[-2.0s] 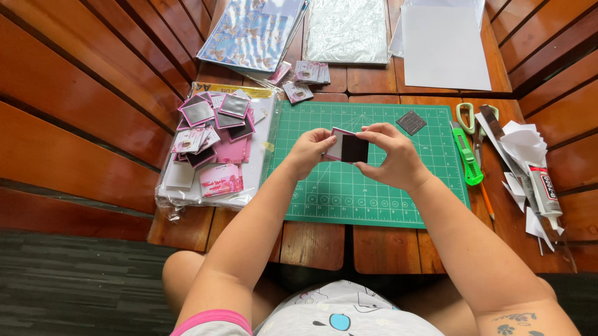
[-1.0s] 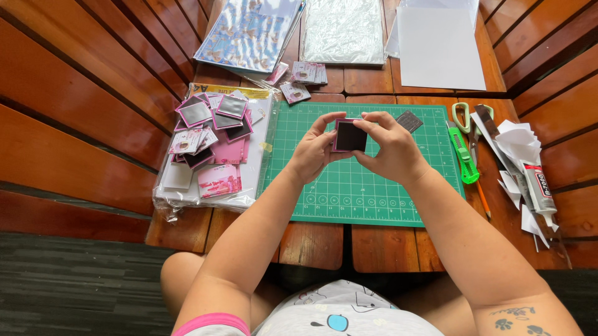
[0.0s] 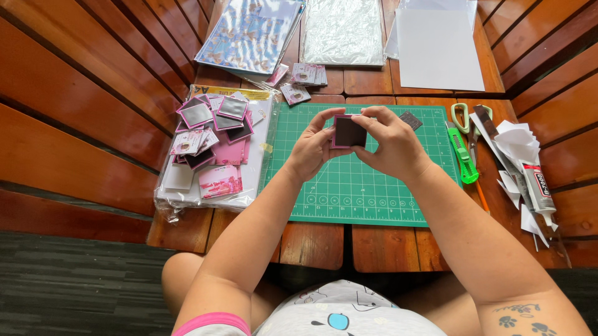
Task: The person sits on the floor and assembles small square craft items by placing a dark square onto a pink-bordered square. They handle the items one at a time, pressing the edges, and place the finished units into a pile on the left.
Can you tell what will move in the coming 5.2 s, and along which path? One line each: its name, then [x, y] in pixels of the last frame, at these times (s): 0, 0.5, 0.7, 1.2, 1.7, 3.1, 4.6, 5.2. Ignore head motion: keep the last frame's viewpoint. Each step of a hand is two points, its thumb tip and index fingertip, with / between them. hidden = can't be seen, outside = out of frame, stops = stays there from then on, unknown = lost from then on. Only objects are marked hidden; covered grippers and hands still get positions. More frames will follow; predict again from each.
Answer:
dark magnet square: [350, 132] [356, 136] [353, 144] [338, 171] [335, 136] [355, 132] [350, 112] [350, 110]
pink-bordered square card: [347, 132] [334, 148] [332, 163] [332, 163] [332, 163] [339, 128] [349, 112] [349, 111]
left hand: [335, 126]/[342, 108] [322, 141]/[328, 125] [331, 131]/[330, 128] [322, 151]/[359, 182] [317, 132]/[350, 141] [334, 119]/[334, 120] [333, 105]/[342, 97] [339, 107]/[343, 96]
right hand: [359, 145]/[355, 119] [363, 149]/[360, 123] [362, 154]/[356, 131] [356, 175]/[335, 147] [349, 160]/[348, 113] [359, 146]/[357, 115] [357, 127]/[354, 97] [357, 125]/[352, 95]

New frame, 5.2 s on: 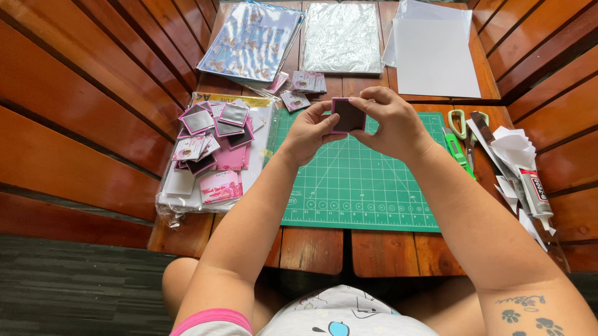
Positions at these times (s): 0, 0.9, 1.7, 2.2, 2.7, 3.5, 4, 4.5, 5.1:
left hand: [338, 113]/[342, 103] [340, 112]/[343, 100] [337, 116]/[339, 102] [338, 115]/[338, 101] [337, 114]/[337, 103] [337, 122]/[339, 94] [331, 124]/[332, 83] [339, 107]/[341, 92] [345, 110]/[346, 99]
right hand: [356, 130]/[351, 101] [355, 130]/[351, 100] [359, 132]/[361, 90] [357, 131]/[360, 100] [356, 130]/[364, 83] [357, 130]/[361, 92] [356, 129]/[362, 91] [357, 133]/[363, 95] [361, 110]/[365, 96]

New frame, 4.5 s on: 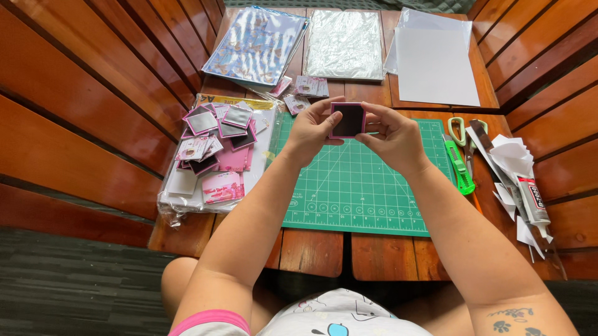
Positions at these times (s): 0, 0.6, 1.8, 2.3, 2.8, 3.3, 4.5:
dark magnet square: [348, 120] [351, 122] [351, 129] [356, 129] [356, 111] [355, 107] [361, 125]
pink-bordered square card: [348, 120] [351, 122] [351, 129] [356, 128] [356, 111] [355, 107] [361, 124]
left hand: [341, 112]/[343, 97] [348, 115]/[348, 104] [353, 124]/[348, 118] [356, 115]/[353, 110] [362, 112]/[355, 110] [360, 120]/[353, 112] [362, 114]/[358, 108]
right hand: [358, 138]/[365, 101] [363, 115]/[367, 102] [350, 137]/[354, 131] [355, 113]/[357, 113] [355, 105]/[358, 110] [356, 117]/[361, 116] [362, 112]/[366, 108]

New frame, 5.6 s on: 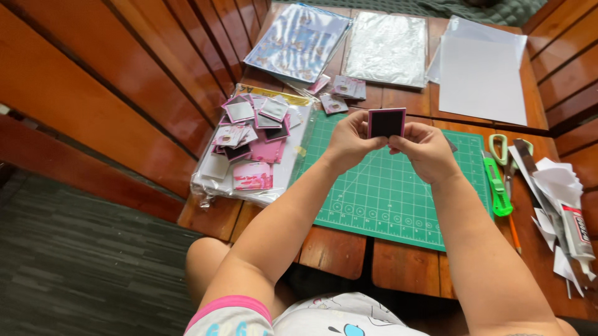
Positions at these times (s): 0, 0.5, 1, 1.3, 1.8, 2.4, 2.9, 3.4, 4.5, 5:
dark magnet square: [386, 123] [274, 98] [259, 106] [250, 112] stops
pink-bordered square card: [386, 123] [274, 98] [259, 106] [250, 112] stops
dark magnet square: [450, 146] [450, 146] [450, 146] [450, 146] [450, 146] [450, 146] [450, 146] [448, 144] [406, 151] [406, 134]
pink-bordered square card: [345, 86] [345, 86] [345, 86] hidden hidden hidden [385, 133] [380, 157] [384, 150] [389, 150]
left hand: [394, 140]/[384, 122] [282, 108]/[262, 84] [272, 91]/[270, 89] [345, 102]/[350, 85] [342, 90]/[346, 84] [355, 95]/[350, 80] [394, 131]/[380, 123] [380, 151]/[375, 141] [405, 165]/[397, 136] [398, 142]/[399, 127]
right hand: [389, 139]/[394, 136] [383, 163]/[386, 157] [382, 168]/[384, 163] [383, 171]/[384, 169] [387, 168]/[388, 168] [387, 166]/[389, 167] [421, 154]/[434, 143] [444, 155]/[461, 129] [412, 168]/[423, 124] [395, 151]/[417, 125]

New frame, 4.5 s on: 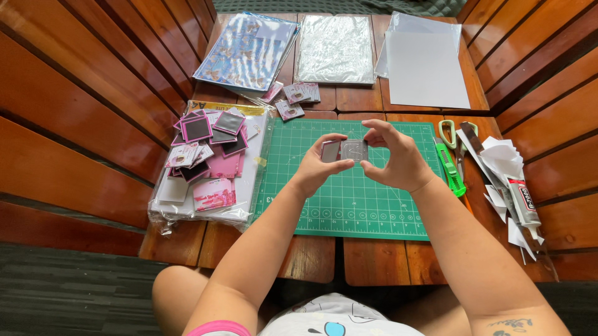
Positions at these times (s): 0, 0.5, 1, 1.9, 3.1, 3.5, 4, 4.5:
dark magnet square: [353, 150] [350, 133] [368, 122] [343, 146] [348, 141] [351, 141] [354, 135] [354, 131]
pink-bordered square card: [332, 152] [335, 152] [335, 149] [340, 145] [332, 134] [343, 139] [351, 133] [353, 130]
left hand: [355, 163]/[345, 136] [343, 142]/[345, 127] [318, 129]/[343, 126] [321, 121]/[355, 129] [323, 130]/[328, 126] [335, 137]/[338, 130] [339, 131]/[347, 118] [338, 128]/[346, 112]
right hand: [362, 165]/[364, 122] [342, 152]/[360, 123] [357, 136]/[372, 111] [342, 161]/[342, 119] [343, 156]/[353, 116] [347, 156]/[352, 117] [353, 148]/[357, 105] [353, 145]/[360, 99]

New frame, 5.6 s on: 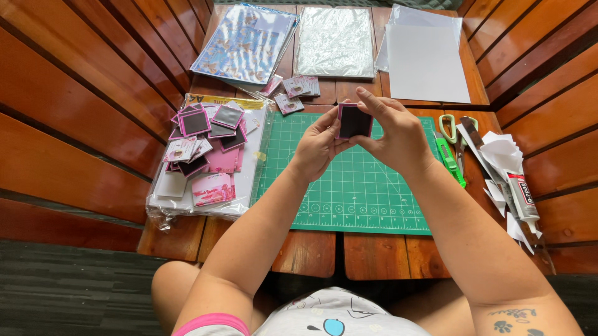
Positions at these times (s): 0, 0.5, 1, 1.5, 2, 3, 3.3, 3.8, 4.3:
left hand: [340, 118]/[347, 102] [340, 119]/[347, 102] [344, 122]/[346, 102] [342, 123]/[344, 102] [343, 123]/[344, 101] [342, 123]/[343, 98] [343, 124]/[343, 99] [351, 121]/[353, 116] [347, 118]/[341, 116]
right hand: [352, 138]/[360, 90] [351, 139]/[358, 90] [351, 139]/[357, 91] [350, 139]/[355, 91] [353, 138]/[355, 94] [351, 136]/[372, 83] [376, 110]/[374, 98] [366, 119]/[367, 117] [357, 130]/[360, 128]

